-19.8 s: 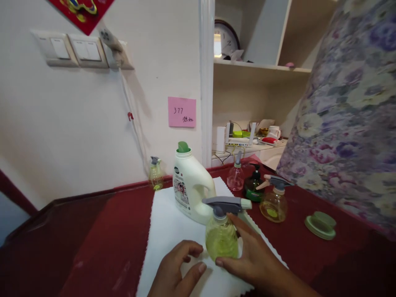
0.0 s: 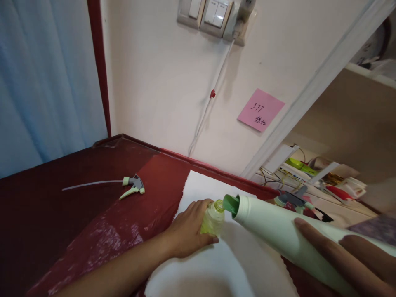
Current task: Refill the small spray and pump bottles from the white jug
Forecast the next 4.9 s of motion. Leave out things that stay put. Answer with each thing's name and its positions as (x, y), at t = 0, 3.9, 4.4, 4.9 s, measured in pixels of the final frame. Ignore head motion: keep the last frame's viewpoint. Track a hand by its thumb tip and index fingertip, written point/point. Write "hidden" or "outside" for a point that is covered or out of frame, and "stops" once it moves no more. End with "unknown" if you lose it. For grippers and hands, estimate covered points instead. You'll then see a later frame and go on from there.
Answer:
white detergent jug with green spout: hidden (301, 248) (240, 186) (237, 187)
left hand: (217, 242)/(215, 205) (214, 237)/(212, 202) (212, 233)/(210, 201) (214, 233)/(211, 201)

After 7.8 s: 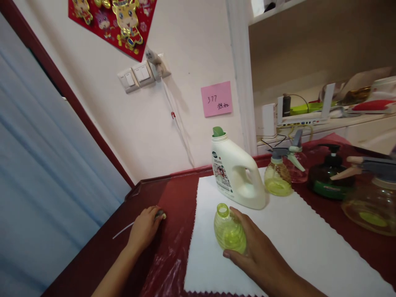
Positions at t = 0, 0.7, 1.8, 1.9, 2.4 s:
grey and green spray head with tube: (160, 214) (158, 212) (198, 185) (203, 187) (217, 207)
left hand: (161, 213)/(162, 209) (152, 212)/(155, 208) (197, 192)/(193, 188) (202, 195)/(200, 189) (215, 217)/(213, 207)

